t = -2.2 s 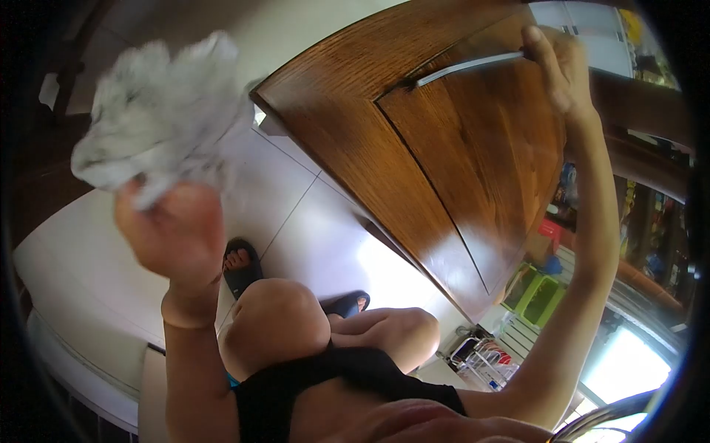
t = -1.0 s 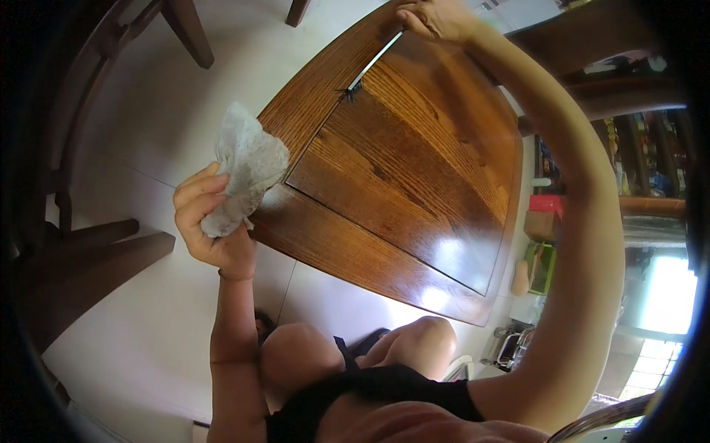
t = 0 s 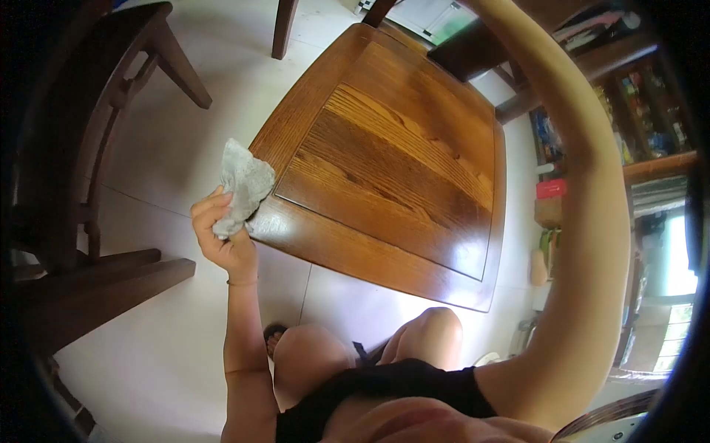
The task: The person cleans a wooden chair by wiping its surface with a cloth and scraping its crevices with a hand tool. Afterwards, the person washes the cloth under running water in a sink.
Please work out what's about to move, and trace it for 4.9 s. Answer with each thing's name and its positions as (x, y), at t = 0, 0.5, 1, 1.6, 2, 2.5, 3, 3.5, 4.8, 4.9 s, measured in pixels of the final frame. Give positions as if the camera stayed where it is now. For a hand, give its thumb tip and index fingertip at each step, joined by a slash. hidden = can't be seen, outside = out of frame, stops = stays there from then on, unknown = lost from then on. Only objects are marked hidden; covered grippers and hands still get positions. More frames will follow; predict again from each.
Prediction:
white cleaning cloth: (325, 143) (371, 132) (356, 135) (314, 104) (316, 100) (316, 100) (316, 99) (315, 101) (323, 95) (324, 94)
narrow black and gray crevice brush: (419, 78) (455, 88) (444, 88) (438, 76) (398, 31) (397, 31) (396, 29) (398, 29) (485, 104) (533, 137)

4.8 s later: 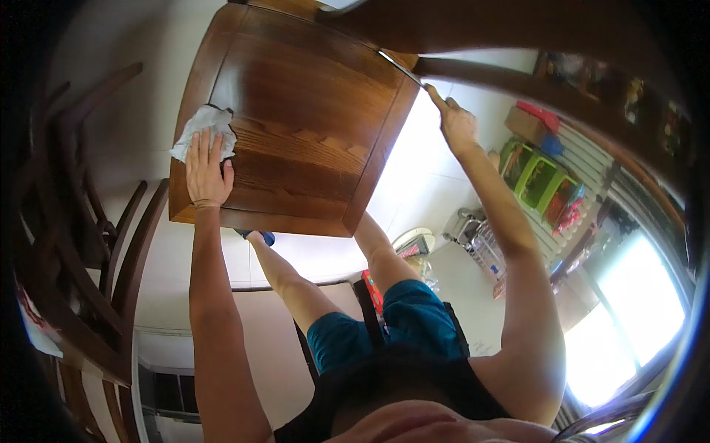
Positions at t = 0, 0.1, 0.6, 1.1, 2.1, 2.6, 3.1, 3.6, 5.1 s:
white cleaning cloth: (206, 131) (207, 131) (209, 132) (241, 85) (315, 97) (372, 81) (378, 108) (393, 74) (260, 179)
narrow black and gray crevice brush: (403, 70) (455, 113) (390, 72) (335, 153) (346, 156) (359, 162) (372, 156) (376, 156) (330, 296)
left hand: (225, 159)/(219, 131) (225, 159)/(219, 130) (227, 158)/(221, 130) (259, 93)/(256, 74) (323, 121)/(331, 99) (377, 107)/(380, 85) (378, 134)/(383, 116) (407, 94)/(408, 67) (283, 202)/(285, 185)
right hand: (453, 116)/(433, 88) (486, 149)/(473, 127) (429, 122)/(415, 99) (353, 177)/(356, 170) (341, 178)/(348, 170) (342, 182)/(348, 174) (347, 180)/(354, 175) (351, 181)/(358, 175) (342, 308)/(339, 312)

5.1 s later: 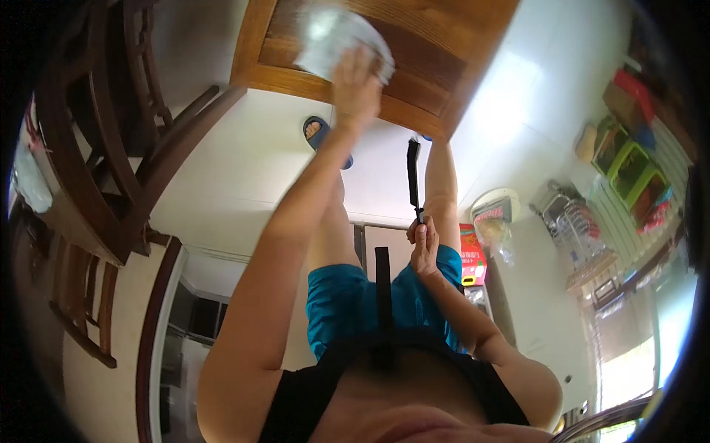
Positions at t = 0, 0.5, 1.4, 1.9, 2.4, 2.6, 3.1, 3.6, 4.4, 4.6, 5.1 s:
white cleaning cloth: (344, 47) outside (515, 7) (573, 31) hidden hidden hidden hidden outside outside hidden
narrow black and gray crevice brush: (414, 183) (534, 192) (506, 38) outside stops
left hand: (370, 76)/(374, 56) (472, 21)/outside (505, 44)/(512, 59) outside unknown
right hand: (422, 222)/(416, 232) (529, 227)/(517, 236) (529, 41)/(514, 27) (577, 28)/(567, 27) unknown

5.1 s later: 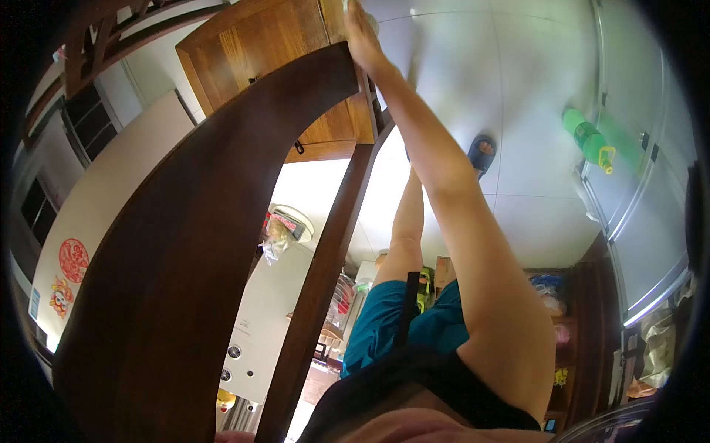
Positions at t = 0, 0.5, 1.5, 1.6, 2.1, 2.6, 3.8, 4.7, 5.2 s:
white cleaning cloth: hidden hidden (327, 32) (333, 29) (388, 132) (363, 82) (376, 120) (361, 91) (402, 129)
left hand: (237, 405)/(172, 386) (236, 410)/(170, 392) (238, 420)/(177, 405) (238, 420)/(177, 405) (235, 430)/(173, 416) (231, 426)/(170, 414) unknown
right hand: (346, 25)/(351, 6) (340, 5)/outside (353, 44)/(338, 39) (356, 51)/(343, 42) (391, 111)/(387, 111) (360, 83)/(369, 75) (368, 136)/(364, 128) (371, 114)/(363, 105) (407, 140)/(407, 128)

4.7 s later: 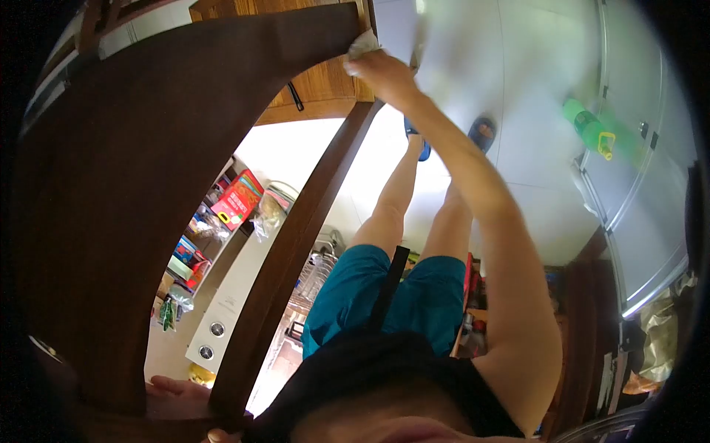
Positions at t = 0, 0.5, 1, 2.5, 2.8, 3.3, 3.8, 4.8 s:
white cleaning cloth: (363, 48) (401, 89) hidden (238, 385) (151, 378) (114, 308) (96, 279) (36, 175)
right hand: (371, 71)/(364, 62) (406, 99)/(406, 89) (507, 158)/(513, 159) (219, 396)/(219, 378) (138, 385)/(135, 373) (118, 301)/(112, 296) (96, 283)/(89, 266) unknown

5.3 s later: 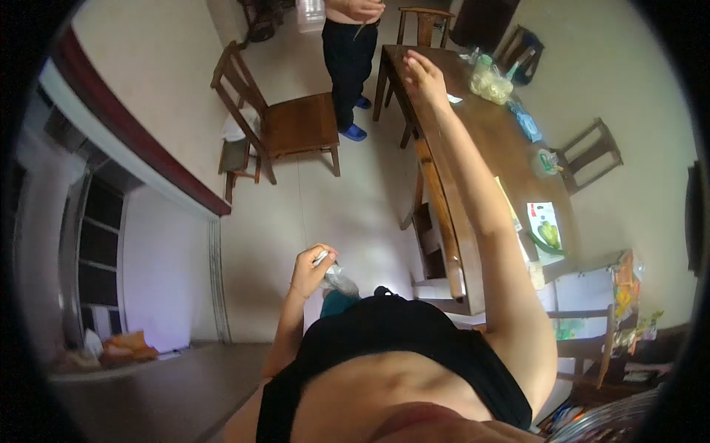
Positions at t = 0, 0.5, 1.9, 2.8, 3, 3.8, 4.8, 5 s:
white cleaning cloth: (335, 275) (277, 176) (347, 209) (438, 323) (449, 321) (461, 362) (442, 358) (444, 355)
long metal hooked scraping tool: hidden hidden (527, 175) (559, 376) (527, 379) (488, 364) (485, 347) (486, 347)
left hand: (333, 255)/(335, 256) (286, 170)/(288, 173) (356, 199)/(354, 202) (452, 315)/(447, 312) (455, 329)/(454, 327) (459, 372)/(458, 373) (444, 364)/(442, 366) (445, 363)/(444, 365)
right hand: (409, 60)/(409, 54) (386, 19)/(392, 22) (485, 167)/(484, 167) (550, 373)/(544, 367) (524, 377)/(519, 376) (488, 372)/(488, 369) (486, 360)/(488, 349) (487, 359)/(489, 348)

